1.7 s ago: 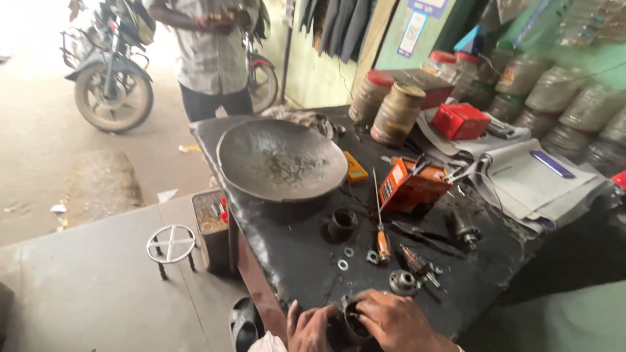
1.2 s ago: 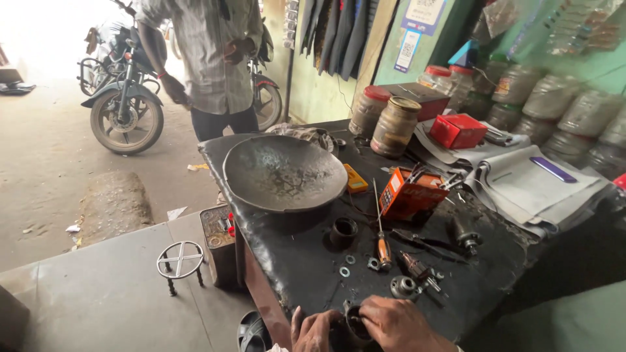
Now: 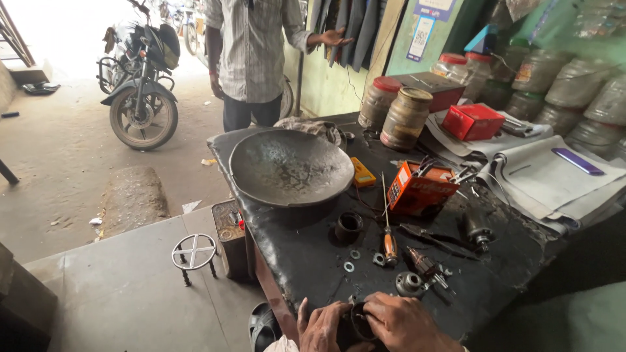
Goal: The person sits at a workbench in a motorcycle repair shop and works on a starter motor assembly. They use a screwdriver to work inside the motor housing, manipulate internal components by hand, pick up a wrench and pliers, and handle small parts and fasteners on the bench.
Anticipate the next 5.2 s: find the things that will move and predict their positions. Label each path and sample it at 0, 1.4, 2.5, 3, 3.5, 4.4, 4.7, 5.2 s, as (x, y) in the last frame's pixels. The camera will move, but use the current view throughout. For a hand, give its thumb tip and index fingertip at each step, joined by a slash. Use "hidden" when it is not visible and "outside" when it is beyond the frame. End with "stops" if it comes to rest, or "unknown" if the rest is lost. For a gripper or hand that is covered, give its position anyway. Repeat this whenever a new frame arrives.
long orange-handled screwdriver: (387, 224) (421, 205) (408, 199) (430, 295) (440, 307) (457, 317) (462, 316) (487, 307)
left hand: (365, 337)/(343, 306) (362, 351)/(343, 305) (354, 348)/(334, 302) (353, 345)/(330, 300) (355, 342)/(336, 299) (367, 346)/(341, 303) stops
right hand: (367, 319)/(362, 308) (431, 209)/(441, 204) (393, 212)/(393, 207) (426, 289)/(425, 275) (427, 289)/(429, 270) (438, 289)/(432, 267) (444, 289)/(435, 268) (467, 280)/(452, 271)

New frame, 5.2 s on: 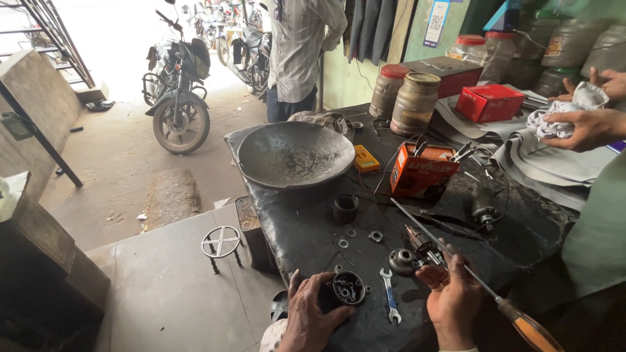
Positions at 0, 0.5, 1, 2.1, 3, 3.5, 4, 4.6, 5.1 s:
long orange-handled screwdriver: (479, 283) (486, 285) (478, 280) (501, 253) (447, 221) (446, 221) (450, 230) (444, 226) (420, 204)
right hand: (457, 254)/(445, 246) (473, 261)/(459, 252) (476, 262)/(467, 258) (454, 244)/(469, 231) (404, 236)/(407, 227) (403, 235)/(407, 228) (403, 243)/(408, 234) (401, 242)/(399, 231) (389, 229)/(386, 220)

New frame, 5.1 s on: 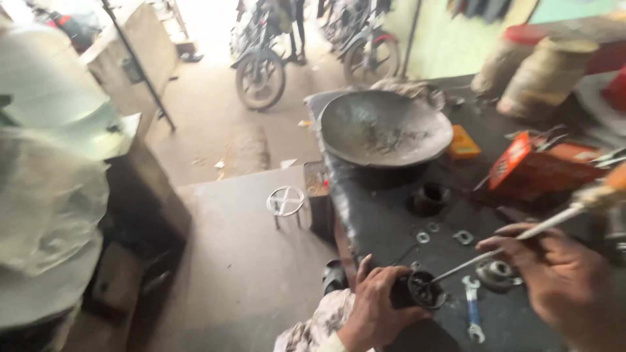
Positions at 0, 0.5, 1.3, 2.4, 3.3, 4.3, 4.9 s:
long orange-handled screwdriver: (553, 221) (539, 213) (550, 216) (557, 224) (559, 226) (561, 225) (586, 246)
right hand: (499, 244)/(493, 231) (489, 243)/(489, 233) (500, 247)/(498, 246) (485, 249)/(482, 252) (494, 257)/(486, 247) (501, 252)/(492, 246) (540, 255)/(531, 252)

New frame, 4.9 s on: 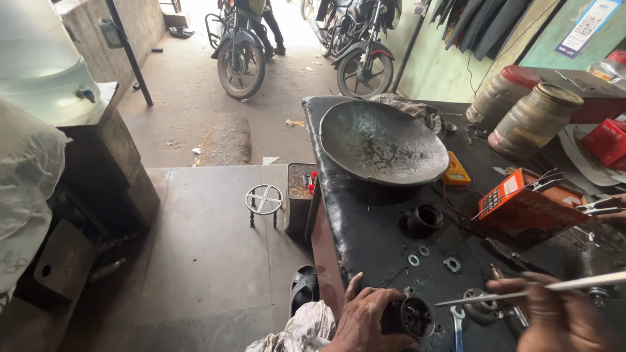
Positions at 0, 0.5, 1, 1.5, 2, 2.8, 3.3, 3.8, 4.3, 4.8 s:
black round starter motor end housing: (413, 318) (404, 311) (407, 311) (407, 310) (402, 309) (300, 310) (289, 289) (293, 290) (288, 296) (290, 299)
long orange-handled screwdriver: (577, 284) (504, 286) (450, 288) (430, 265) (434, 260) (472, 267) (463, 268) (453, 269) (343, 265) (339, 260)
left hand: (410, 344)/(399, 298) (403, 337)/(393, 293) (403, 341)/(395, 292) (404, 339)/(397, 289) (409, 345)/(394, 279) (308, 330)/(296, 290) (271, 279)/(290, 280) (277, 272)/(295, 275) (265, 267)/(293, 285) (266, 267)/(296, 288)

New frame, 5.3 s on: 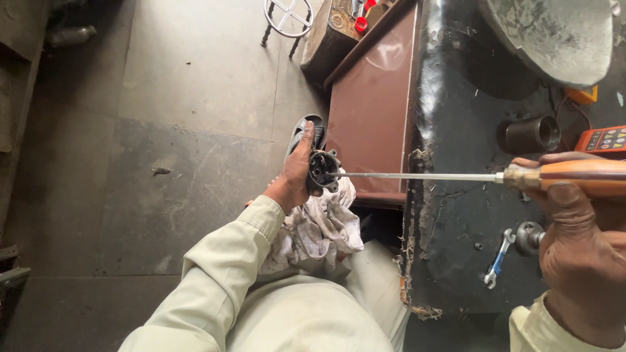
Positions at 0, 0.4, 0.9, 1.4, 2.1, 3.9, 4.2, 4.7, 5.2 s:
black round starter motor end housing: (324, 169) (326, 170) (327, 171) (327, 173) (330, 181) (331, 191) (339, 192) (345, 192) (371, 208)
long orange-handled screwdriver: (484, 177) (486, 176) (491, 180) (492, 182) (489, 190) (545, 214) (480, 201) (482, 183) (482, 183)
left hand: (307, 123)/(333, 155) (310, 123)/(334, 161) (312, 125)/(336, 166) (313, 125)/(337, 167) (321, 131)/(339, 170) (308, 138)/(347, 181) (316, 139)/(352, 176) (337, 159)/(352, 179) (359, 163)/(375, 192)
right hand: (559, 178)/(548, 172) (562, 179)/(550, 167) (570, 190)/(555, 172) (566, 186)/(554, 181) (613, 235)/(581, 203) (533, 340)/(550, 335) (468, 260)/(495, 264) (464, 259)/(480, 253) (378, 216)/(388, 207)

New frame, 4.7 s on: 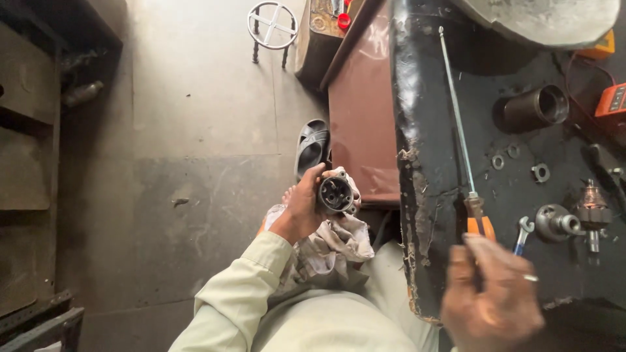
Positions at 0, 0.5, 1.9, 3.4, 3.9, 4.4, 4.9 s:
black round starter motor end housing: (335, 194) (357, 208) (405, 230) (398, 223) (397, 223) (385, 212) (384, 214)
left hand: (323, 162)/(339, 180) (342, 163)/(364, 189) (397, 210)/(416, 208) (381, 200)/(393, 202) (394, 218)/(394, 203) (375, 205)/(377, 195) (364, 201)/(366, 187)
right hand: (457, 249)/(472, 241) (361, 216)/(368, 206) (408, 244)/(416, 229) (402, 223)/(412, 216) (407, 225)/(423, 206) (407, 224)/(434, 200) (418, 232)/(444, 202)

